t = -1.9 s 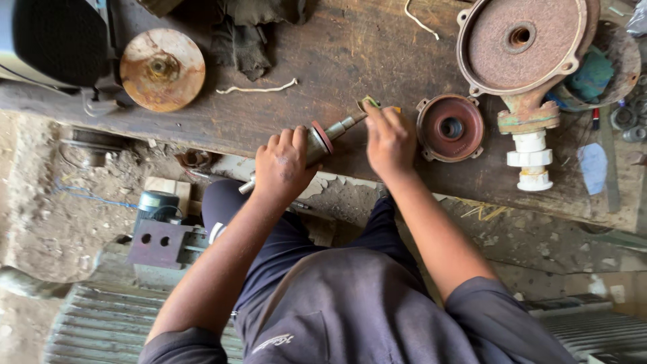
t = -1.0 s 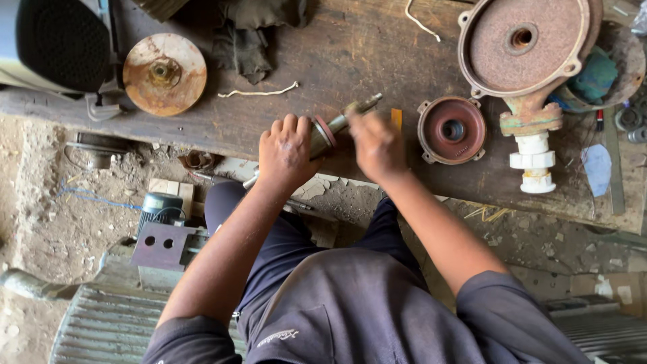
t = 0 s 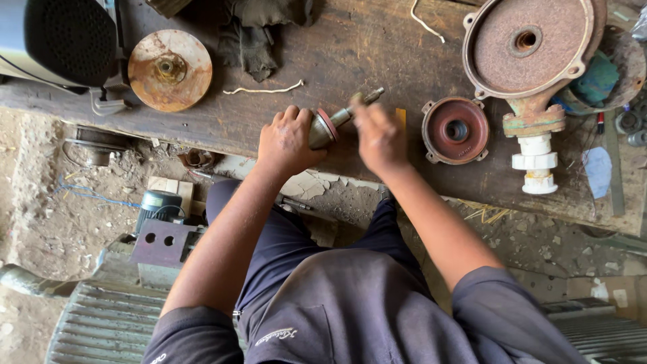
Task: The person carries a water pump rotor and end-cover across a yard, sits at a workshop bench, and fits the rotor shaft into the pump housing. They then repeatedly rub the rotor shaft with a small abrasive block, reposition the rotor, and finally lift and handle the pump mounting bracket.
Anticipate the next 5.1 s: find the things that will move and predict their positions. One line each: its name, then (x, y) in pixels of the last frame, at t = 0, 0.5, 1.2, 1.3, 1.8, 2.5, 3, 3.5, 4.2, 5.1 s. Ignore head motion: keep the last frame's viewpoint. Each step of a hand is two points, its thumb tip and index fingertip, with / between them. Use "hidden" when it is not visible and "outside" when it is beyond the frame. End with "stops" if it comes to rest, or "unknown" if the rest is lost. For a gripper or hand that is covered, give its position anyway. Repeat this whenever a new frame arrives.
small green and brown abrasive block: (359, 102) (367, 95) (368, 104) (366, 106) (366, 109) (405, 87) (368, 97) (364, 106) (382, 88) (353, 104)
left hand: (321, 156)/(308, 120) (321, 152)/(308, 117) (328, 161)/(311, 127) (330, 160)/(312, 127) (332, 160)/(316, 123) (332, 163)/(317, 122) (322, 145)/(306, 113) (336, 150)/(314, 111) (330, 151)/(311, 117) (330, 151)/(310, 120)
right hand: (367, 113)/(358, 94) (366, 109)/(356, 102) (369, 117)/(361, 98) (370, 122)/(361, 105) (371, 123)/(363, 108) (401, 102)/(404, 94) (370, 108)/(367, 95) (369, 112)/(360, 101) (380, 100)/(380, 85) (359, 114)/(356, 96)

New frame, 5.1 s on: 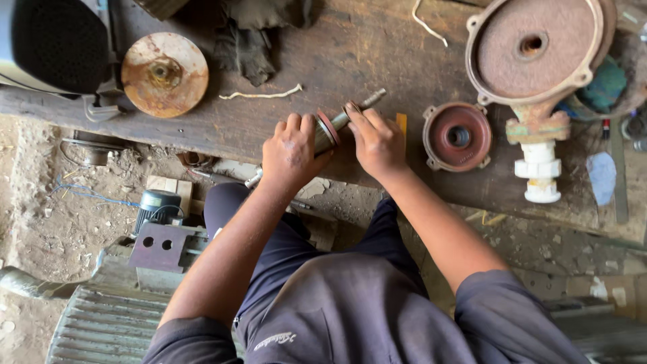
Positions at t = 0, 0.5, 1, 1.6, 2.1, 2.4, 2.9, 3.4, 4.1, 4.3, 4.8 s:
steel pump rotor with shaft and red ring: (318, 135) (323, 139) (326, 142) (323, 136) (326, 139) (327, 143) (328, 144) (331, 144) (331, 145) (330, 145) (326, 141)
small green and brown abrasive block: (353, 108) (381, 98) (360, 115) (356, 109) (381, 97) (365, 117) (374, 110) (379, 110) (383, 106) (383, 105) (362, 116)
left hand: (330, 156)/(309, 125) (331, 157)/(313, 122) (335, 159)/(314, 120) (334, 154)/(313, 117) (331, 154)/(314, 117) (332, 162)/(318, 123) (332, 163)/(322, 124) (324, 157)/(320, 126) (321, 159)/(319, 128) stops
right hand: (359, 119)/(355, 100) (373, 112)/(368, 100) (368, 124)/(363, 107) (362, 122)/(358, 104) (379, 111)/(373, 98) (373, 127)/(364, 110) (376, 120)/(367, 107) (380, 124)/(373, 108) (388, 116)/(375, 100) (384, 115)/(377, 100) (370, 124)/(362, 106)

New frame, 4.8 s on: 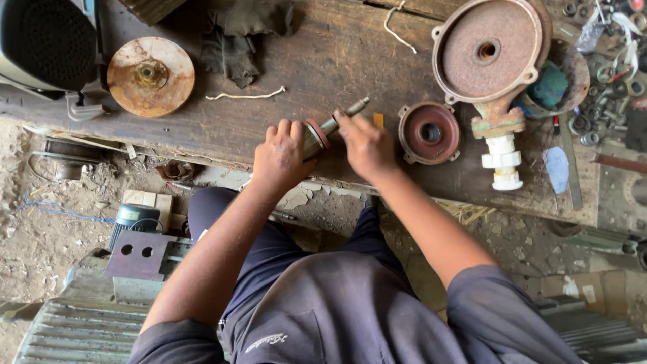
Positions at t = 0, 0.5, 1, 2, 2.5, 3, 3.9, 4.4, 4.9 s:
steel pump rotor with shaft and red ring: (308, 142) (301, 133) (296, 128) (310, 148) (311, 148) (306, 143) (298, 137) stops
small green and brown abrasive block: (341, 115) (359, 90) (331, 102) (343, 115) (360, 105) (334, 115) (348, 97) (359, 104) (350, 96)
left hand: (314, 166)/(299, 132) (309, 164)/(286, 118) (309, 151)/(284, 120) (302, 153)/(298, 135) (302, 154)/(297, 136) (316, 162)/(294, 137) (308, 158)/(288, 124) stops
right hand: (349, 123)/(341, 106) (354, 104)/(351, 89) (338, 111)/(335, 94) (350, 126)/(340, 112) (354, 120)/(349, 106) (343, 124)/(337, 106) (346, 114)/(343, 96) (355, 121)/(355, 103) (345, 114)/(341, 96)

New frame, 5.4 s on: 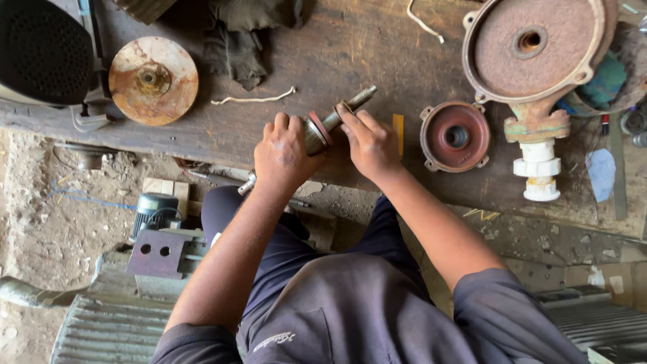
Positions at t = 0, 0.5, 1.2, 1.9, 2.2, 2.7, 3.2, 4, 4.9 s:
steel pump rotor with shaft and red ring: (310, 136) (309, 136) (309, 134) (310, 134) (313, 135) (314, 136) (318, 134) (299, 117) (318, 146)
small green and brown abrasive block: (344, 108) (354, 101) (362, 91) (347, 103) (356, 97) (367, 90) (351, 106) (384, 98) (377, 98)
left hand: (323, 157)/(299, 129) (323, 152)/(297, 126) (321, 150)/(297, 126) (322, 154)/(296, 129) (323, 154)/(298, 128) (330, 155)/(303, 130) (329, 150)/(304, 128) (314, 142)/(288, 108) (313, 154)/(303, 133)
right hand: (352, 118)/(346, 98) (357, 116)/(346, 100) (362, 111)/(355, 92) (357, 111)/(345, 100) (366, 114)/(348, 98) (364, 106)/(357, 92) (360, 118)/(349, 104) (382, 113)/(378, 97) (373, 114)/(368, 98)

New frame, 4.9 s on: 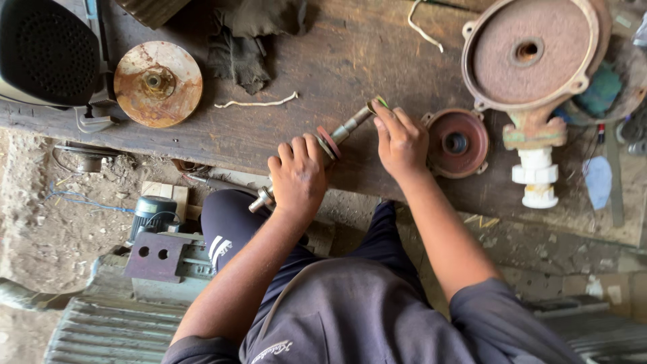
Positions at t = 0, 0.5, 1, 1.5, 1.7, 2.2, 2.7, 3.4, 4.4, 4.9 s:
steel pump rotor with shaft and red ring: (319, 151) (320, 150) (320, 149) (318, 147) (318, 147) (319, 147) (321, 146) (318, 141) (312, 136) (311, 135)
small green and brown abrasive block: (378, 104) (363, 112) (351, 120) (370, 101) (365, 106) (369, 102) (356, 114) (358, 104) (345, 108) (343, 108)
left hand: (314, 158)/(305, 137) (315, 156)/(305, 137) (312, 158)/(305, 137) (316, 157)/(305, 137) (326, 161)/(306, 140) (322, 159)/(306, 140) (313, 153)/(307, 139) (328, 157)/(305, 132) (326, 153)/(297, 130) (325, 152)/(295, 128)
right hand: (374, 119)/(370, 104) (368, 125)/(360, 106) (359, 132)/(351, 116) (369, 120)/(360, 102) (367, 122)/(356, 107) (365, 120)/(355, 107) (362, 122)/(355, 108) (362, 117)/(355, 102) (351, 118)/(344, 101) (353, 117)/(341, 99)

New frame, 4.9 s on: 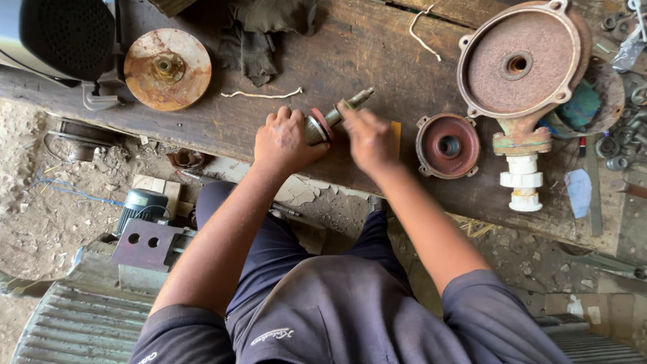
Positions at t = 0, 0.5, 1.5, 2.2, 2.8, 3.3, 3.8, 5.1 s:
steel pump rotor with shaft and red ring: (312, 131) (311, 130) (308, 119) (309, 121) stops
small green and brown abrasive block: (345, 107) (345, 104) (419, 118) (354, 89) (343, 97) (366, 81) (346, 95) (362, 81)
left hand: (325, 149)/(297, 124) (324, 147)/(297, 122) (325, 139)/(295, 106) (318, 136)/(297, 113) (318, 142)/(299, 116) (318, 140)/(299, 110) (319, 140)/(299, 113) (321, 140)/(303, 114)
right hand: (354, 117)/(344, 99) (353, 115)/(346, 98) (425, 126)/(411, 109) (356, 100)/(352, 87) (352, 105)/(342, 89) (352, 102)/(345, 89) (355, 102)/(346, 86) (354, 102)/(349, 84)

